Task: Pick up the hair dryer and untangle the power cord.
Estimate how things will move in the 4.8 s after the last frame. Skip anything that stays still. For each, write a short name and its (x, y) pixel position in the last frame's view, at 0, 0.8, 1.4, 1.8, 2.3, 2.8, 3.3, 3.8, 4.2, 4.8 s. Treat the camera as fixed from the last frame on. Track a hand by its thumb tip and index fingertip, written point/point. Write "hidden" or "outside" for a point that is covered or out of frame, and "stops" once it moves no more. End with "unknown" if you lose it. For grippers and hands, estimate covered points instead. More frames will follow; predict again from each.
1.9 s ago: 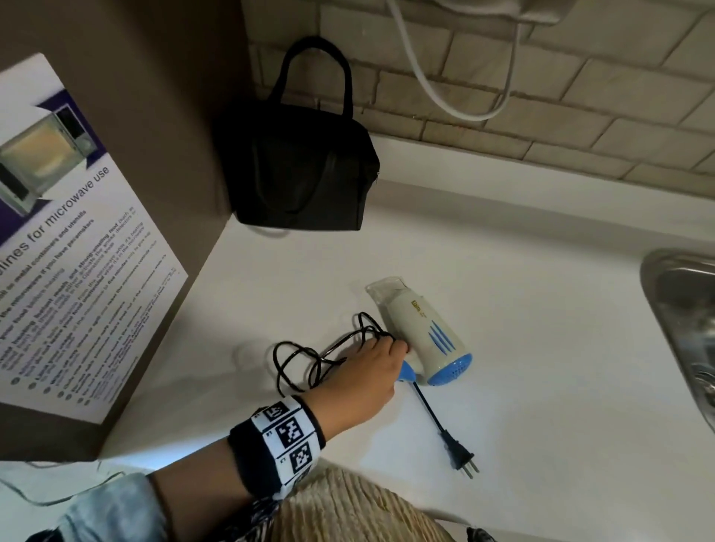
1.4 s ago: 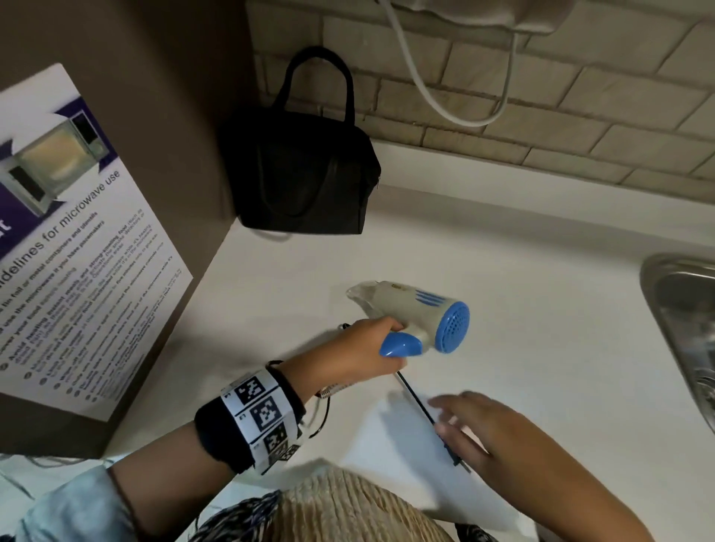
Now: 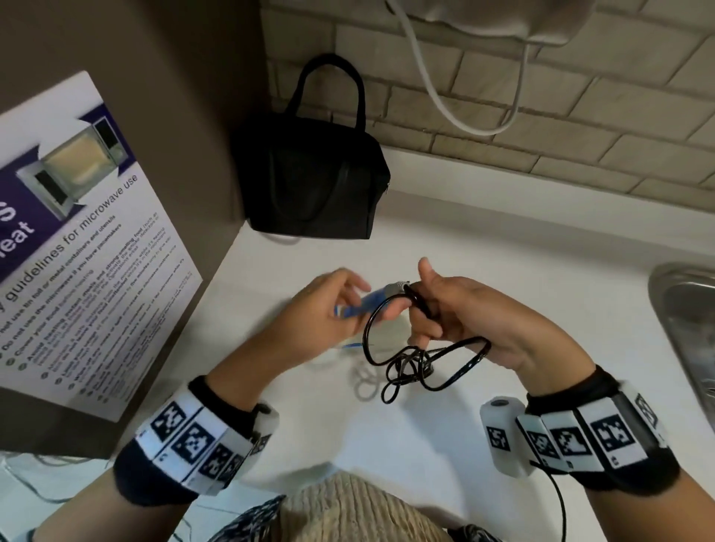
white and blue hair dryer with black power cord: (378, 326) (353, 380) (349, 387) (339, 406) (320, 421) stops
left hand: (374, 313)/(371, 291) (362, 250)/(376, 267) (352, 253)/(362, 268) (301, 267)/(308, 291) (250, 304)/(261, 321) (292, 308)/(284, 313) (360, 262)/(362, 287) (305, 236)/(325, 261) (297, 237)/(317, 257) (256, 246)/(283, 245)
right hand: (420, 262)/(384, 320) (431, 210)/(385, 258) (359, 266)/(361, 285) (376, 261)/(375, 282) (397, 289)/(398, 304) (384, 278)/(383, 298) (376, 226)/(345, 252) (390, 231)/(346, 261) (395, 243)/(375, 280) (412, 264)/(401, 275)

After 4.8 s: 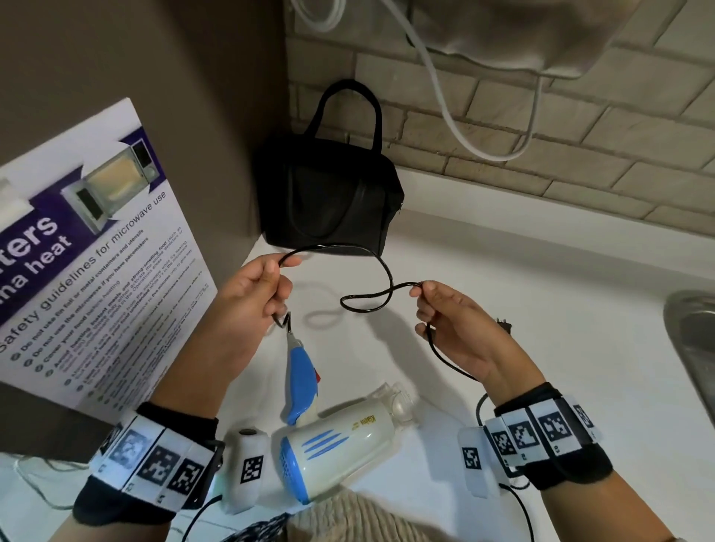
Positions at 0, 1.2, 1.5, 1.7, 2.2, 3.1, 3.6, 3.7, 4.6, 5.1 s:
left hand: (273, 263)/(300, 263) (245, 301)/(218, 305) (293, 297)/(309, 313) (287, 296)/(307, 319) (242, 306)/(223, 312) (349, 291)/(345, 231) (301, 263)/(340, 263) (287, 250)/(321, 250) (311, 272)/(329, 277) (280, 230)/(299, 253)
right hand: (425, 284)/(414, 295) (435, 300)/(429, 305) (377, 264)/(362, 241) (345, 312)/(325, 321) (399, 316)/(385, 321) (403, 260)/(392, 285) (407, 290)/(408, 312) (406, 295)/(405, 317) (440, 295)/(437, 297) (435, 291)/(415, 282)

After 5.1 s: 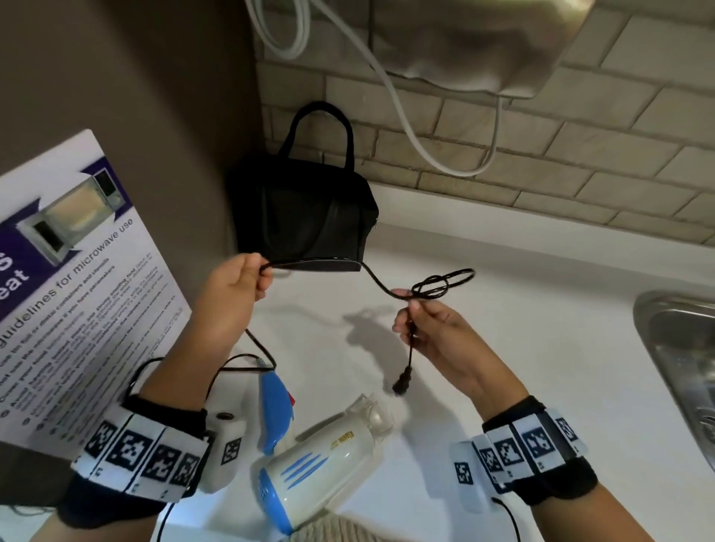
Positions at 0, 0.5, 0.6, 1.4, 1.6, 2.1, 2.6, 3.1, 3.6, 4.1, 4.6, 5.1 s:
left hand: (252, 252)/(272, 274) (289, 261)/(311, 296) (300, 257)/(322, 297) (312, 210)/(335, 232) (312, 211)/(331, 236) (300, 183)/(314, 221) (204, 179)/(241, 200) (381, 278)/(385, 255) (288, 209)/(303, 234) (332, 267)/(349, 275) (357, 285)/(366, 308) (370, 292)/(372, 317)
right hand: (410, 305)/(390, 297) (429, 278)/(412, 272) (427, 281)/(411, 276) (464, 237)/(438, 224) (463, 245)/(433, 260) (387, 226)/(375, 246) (394, 263)/(375, 277) (385, 258)/(375, 275) (388, 332)/(385, 351) (440, 300)/(418, 297) (473, 253)/(472, 246) (407, 274)/(404, 259)

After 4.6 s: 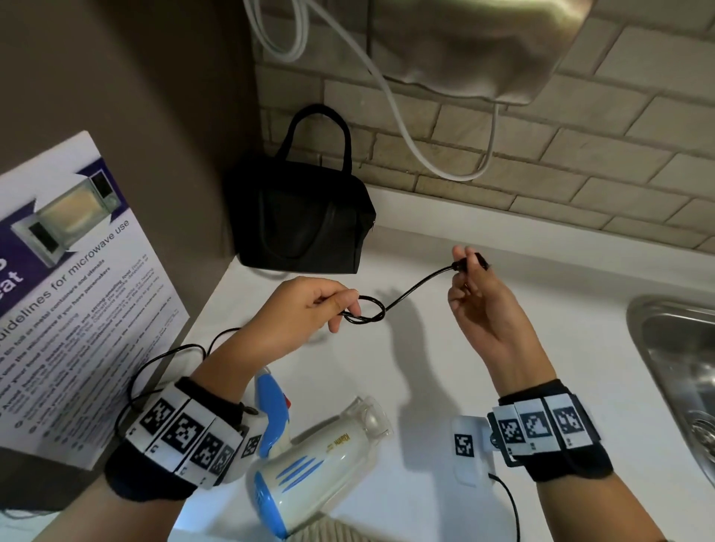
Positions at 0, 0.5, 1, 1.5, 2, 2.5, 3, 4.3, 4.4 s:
left hand: (353, 289)/(362, 312) (366, 296)/(368, 321) (365, 284)/(369, 309) (346, 274)/(350, 297) (337, 272)/(337, 279) (363, 280)/(370, 263) (352, 259)/(346, 251) (292, 288)/(299, 295) (312, 296)/(311, 303)
right hand: (469, 257)/(468, 250) (403, 278)/(400, 263) (382, 289)/(360, 292) (367, 338)/(374, 275) (430, 304)/(425, 285) (401, 308)/(384, 316) (365, 291)/(357, 304) (475, 314)/(470, 321) (473, 325)/(470, 330)

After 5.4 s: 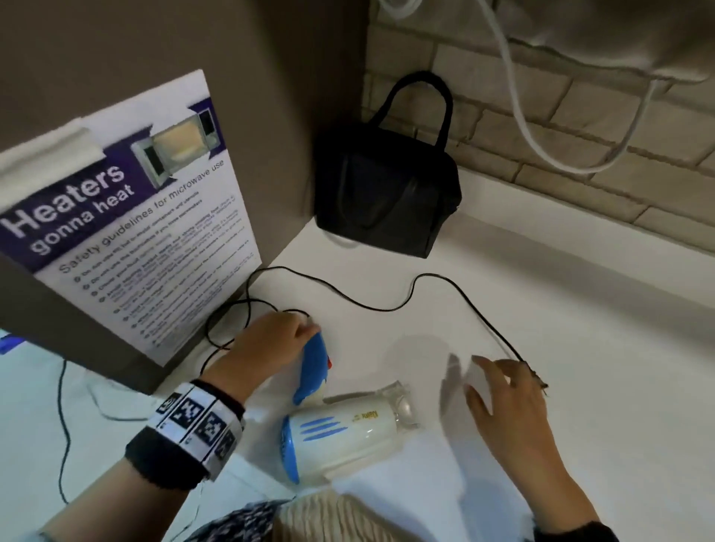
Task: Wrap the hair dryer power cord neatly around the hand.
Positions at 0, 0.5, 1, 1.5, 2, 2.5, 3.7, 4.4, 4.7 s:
white and blue hair dryer with black power cord: (333, 430) (331, 432) (328, 435) (300, 452) (304, 433) (321, 408) (299, 366) (288, 378) (304, 369)
left hand: (314, 324)/(296, 343) (328, 328)/(310, 330) (373, 312)/(386, 326) (381, 299)/(412, 352) (379, 268)/(444, 278) (364, 207)/(421, 211) (335, 156)/(388, 163) (373, 196)/(435, 247) (378, 211)/(438, 202)
right hand: (469, 401)/(475, 366) (402, 419)/(399, 387) (423, 342)/(399, 315) (398, 273)/(354, 303) (433, 277)/(388, 317) (392, 336)/(371, 338) (348, 284)/(326, 282) (408, 112)/(406, 132) (414, 209)/(407, 200)

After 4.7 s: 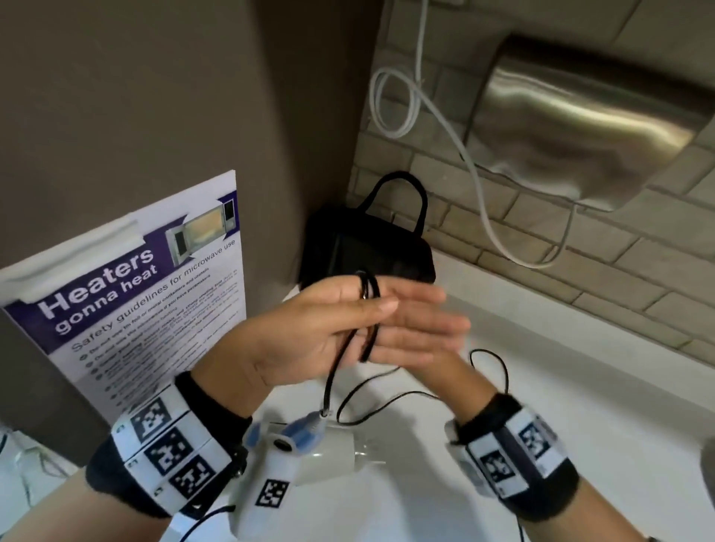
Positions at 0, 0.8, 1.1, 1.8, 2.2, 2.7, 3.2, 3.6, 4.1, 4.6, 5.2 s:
white and blue hair dryer with black power cord: (315, 449) (315, 453) (312, 461) (310, 444) (309, 443) (310, 431) (307, 440) (302, 427) (307, 439) (298, 450) (302, 438)
left hand: (399, 308)/(446, 303) (380, 269)/(414, 293) (392, 293)/(422, 347) (315, 237)/(347, 234) (316, 236)/(349, 229) (339, 247)/(374, 251) (379, 288)/(432, 330) (334, 240)/(369, 247) (378, 277)/(414, 307) (397, 314)/(437, 363) (375, 278)/(410, 295)
right hand: (410, 294)/(402, 285) (402, 283)/(399, 302) (400, 241)/(402, 263) (364, 392)/(353, 391) (396, 388)/(378, 391) (423, 367)/(395, 366) (365, 264)/(370, 288) (344, 376)/(334, 379) (396, 333)/(400, 350) (386, 256)/(385, 274) (358, 337)/(349, 342)

